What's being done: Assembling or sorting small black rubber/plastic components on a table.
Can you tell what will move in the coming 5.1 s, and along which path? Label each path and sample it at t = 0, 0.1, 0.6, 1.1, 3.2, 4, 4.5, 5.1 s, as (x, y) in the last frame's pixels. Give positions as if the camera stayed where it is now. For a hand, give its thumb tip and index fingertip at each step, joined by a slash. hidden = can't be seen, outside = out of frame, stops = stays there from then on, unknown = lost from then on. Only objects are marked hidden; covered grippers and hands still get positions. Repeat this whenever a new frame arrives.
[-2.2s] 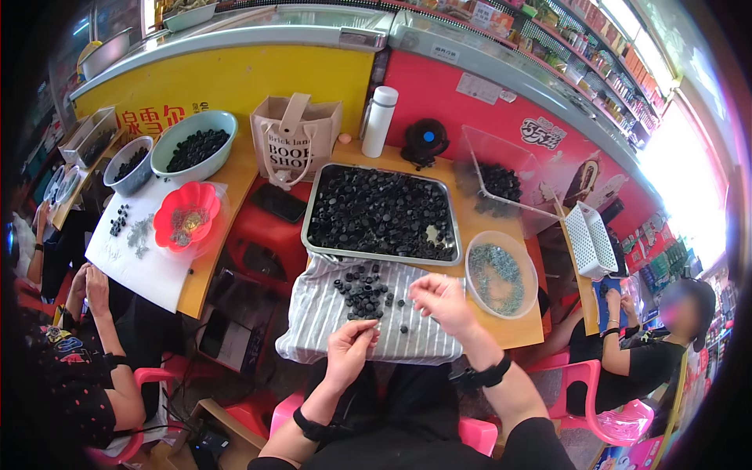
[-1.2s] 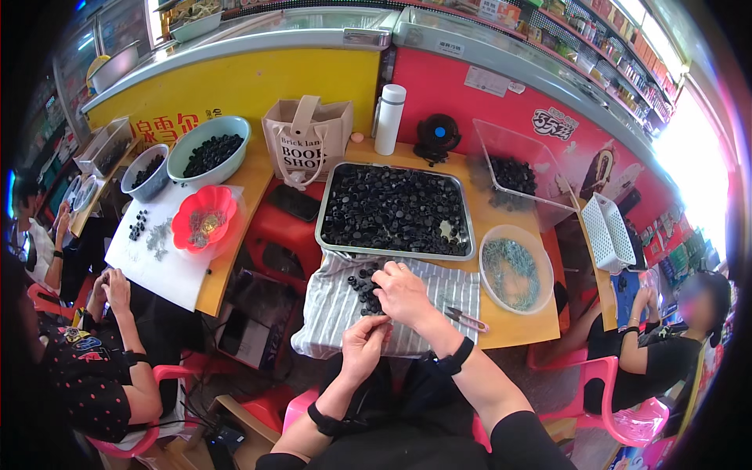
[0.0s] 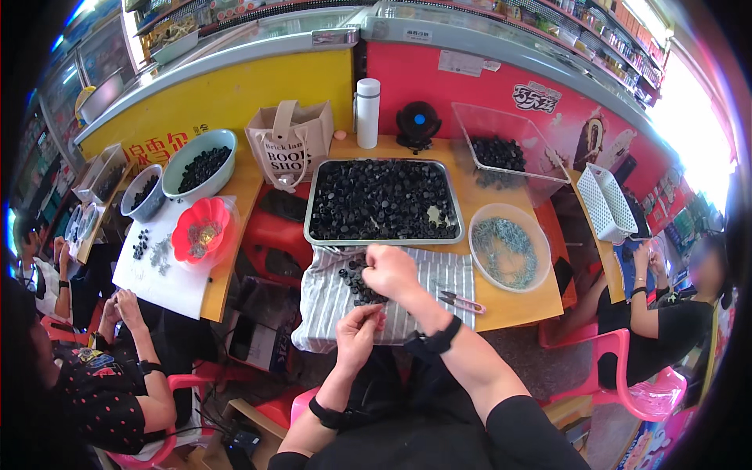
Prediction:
small black plastic insert: hidden hidden (414, 297) (412, 291) (421, 310) (421, 310) (421, 311) (420, 318)
left hand: (377, 314)/(382, 306) (377, 314)/(382, 306) (379, 316)/(383, 308) (378, 316)/(384, 308) (382, 316)/(386, 309) (381, 316)/(386, 309) (381, 316)/(386, 310) (413, 315)/(415, 310)
right hand: (376, 271)/(376, 266) (391, 288)/(393, 282) (418, 316)/(415, 308) (413, 301)/(412, 291) (428, 288)/(429, 288) (429, 313)/(426, 309) (423, 316)/(421, 308) (422, 323)/(418, 312)

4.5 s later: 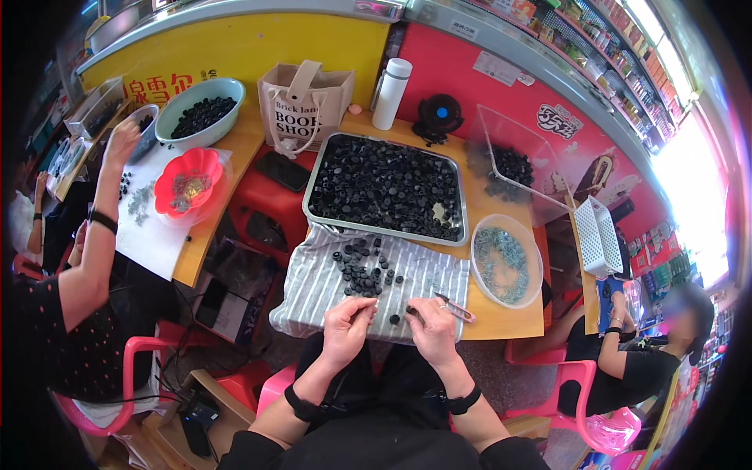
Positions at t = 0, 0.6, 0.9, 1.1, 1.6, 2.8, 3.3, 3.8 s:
small black plastic insert: (410, 310) (412, 318) (414, 321) (415, 320) (412, 320) (427, 321) stops
left hand: (369, 309)/(376, 303) (405, 314)/(407, 309) (403, 317)/(405, 312) (404, 319)/(406, 314) (402, 320)/(404, 314) (391, 332)/(397, 322) (391, 321)/(393, 308) (383, 321)/(390, 310)
right hand: (411, 316)/(412, 307) (414, 323)/(413, 312) (411, 326)/(418, 315) (414, 326)/(419, 315) (414, 327)/(419, 318) (434, 321)/(434, 316) (425, 323)/(425, 322) (422, 331)/(425, 323)

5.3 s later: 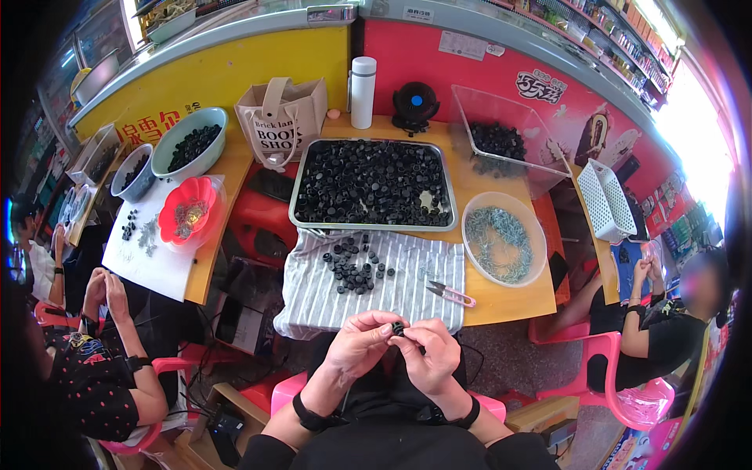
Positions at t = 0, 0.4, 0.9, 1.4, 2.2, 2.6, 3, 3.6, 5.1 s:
round black plastic cap: (397, 328) (398, 331) (401, 331) (398, 332) (397, 334) (395, 333) (390, 320) (425, 309) hidden
small black plastic insert: (399, 329) (399, 332) (402, 332) (399, 333) (399, 334) (397, 333) (391, 321) (425, 309) hidden
left hand: (386, 327)/(395, 318) (385, 331)/(396, 322) (390, 333)/(398, 323) (388, 335)/(396, 325) (388, 335)/(397, 328) (385, 332)/(395, 327) (379, 319)/(382, 311) (387, 310)/(395, 304) (376, 303)/(380, 298)
right hand: (396, 336)/(407, 332) (394, 340)/(406, 336) (399, 339)/(408, 335) (397, 339)/(405, 335) (391, 341)/(408, 332) (389, 341)/(404, 333) (387, 328)/(392, 317) (419, 317)/(422, 311) (405, 286)/(402, 282)

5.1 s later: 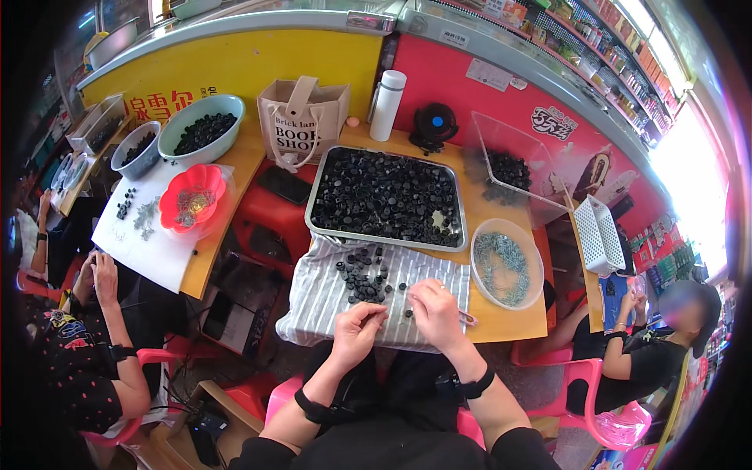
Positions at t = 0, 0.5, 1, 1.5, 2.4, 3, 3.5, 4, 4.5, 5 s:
round black plastic cap: hidden (377, 277) (396, 324) (391, 318) stops
right hand: (413, 301)/(411, 297) (383, 280)/(381, 274) (400, 329)/(400, 318) (428, 301)/(429, 289) (436, 297)/(435, 294) (431, 299)/(430, 297) (415, 313)/(417, 312) (416, 321)/(413, 316) (415, 316)/(415, 314) (411, 322)/(414, 309)

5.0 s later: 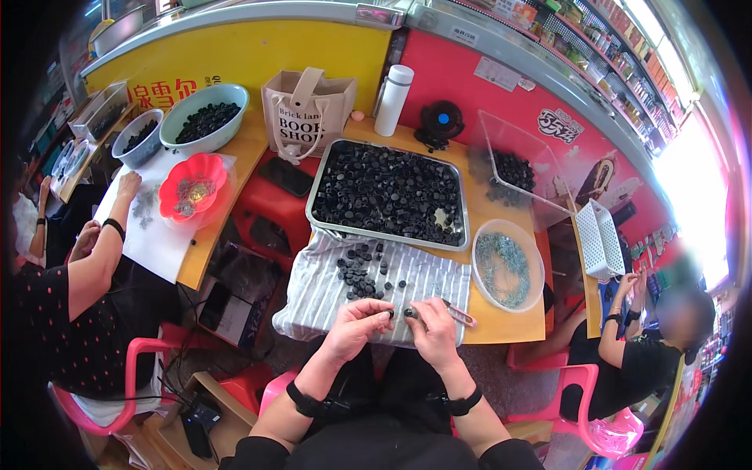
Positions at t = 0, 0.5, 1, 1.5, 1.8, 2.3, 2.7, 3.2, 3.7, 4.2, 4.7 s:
small black plastic insert: (409, 313) (405, 314) (412, 318) (411, 331) (411, 334) (405, 333) (403, 333) (405, 334) (407, 335) (407, 340) (414, 344)
round black plastic cap: (390, 314) (390, 313) (398, 320) (398, 328) (398, 331) (401, 333) (400, 331) (402, 332) (404, 334) (403, 340) (412, 344)
left hand: (383, 316)/(391, 307) (381, 314)/(390, 306) (388, 321)/(400, 311) (387, 331)/(397, 316) (386, 333)/(395, 318) (388, 337)/(397, 324) (388, 337)/(396, 322) (387, 336)/(393, 326) (392, 335)/(397, 326) (393, 342)/(399, 333) (401, 344)/(409, 339)
right hand: (411, 319)/(413, 307) (405, 319)/(404, 311) (409, 324)/(412, 316) (406, 336)/(416, 330) (403, 339)/(415, 334) (399, 341)/(411, 338) (399, 342)/(411, 339) (399, 340)/(412, 339) (400, 343)/(412, 341) (399, 347)/(412, 347) (401, 353)/(420, 352)

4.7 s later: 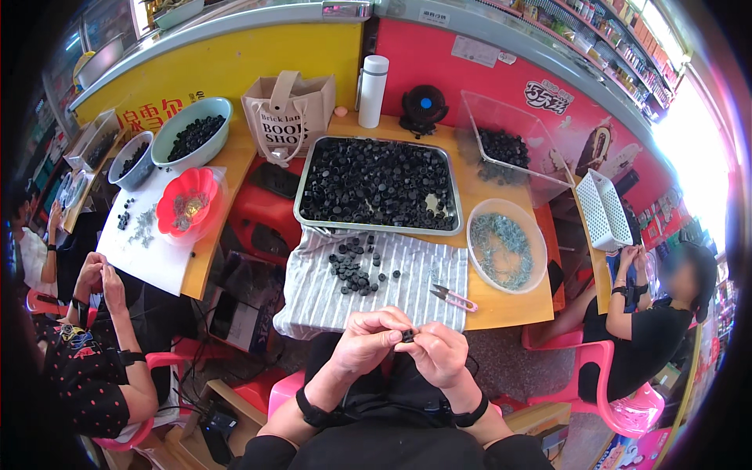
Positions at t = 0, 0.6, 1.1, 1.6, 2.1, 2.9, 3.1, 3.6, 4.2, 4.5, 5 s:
small black plastic insert: (408, 336) (405, 334) (405, 329) (404, 321) (405, 331) hidden hidden hidden hidden hidden hidden
round black plastic cap: (407, 336) (404, 334) (404, 329) (402, 321) (403, 331) hidden hidden hidden hidden hidden hidden
small black plastic piece: hidden hidden hidden hidden hidden hidden hidden (383, 273) (402, 300) stops
left hand: (395, 337)/(403, 330) (394, 334)/(402, 327) (393, 329)/(402, 325) (391, 321)/(397, 318) (391, 327)/(401, 306) (375, 295)/(382, 290) (375, 292)/(382, 285) (379, 295)/(385, 292) (368, 298)/(374, 291) (367, 303)/(373, 297) (386, 314)/(387, 308)
right hand: (396, 346)/(416, 343) (396, 343)/(415, 345) (396, 339)/(416, 327) (394, 331)/(412, 323) (392, 336)/(402, 322) (504, 195)/(505, 191) (434, 263)/(432, 258) (390, 273)/(385, 263) (420, 259)/(416, 255) (418, 251)/(414, 249) (413, 298)/(411, 296)

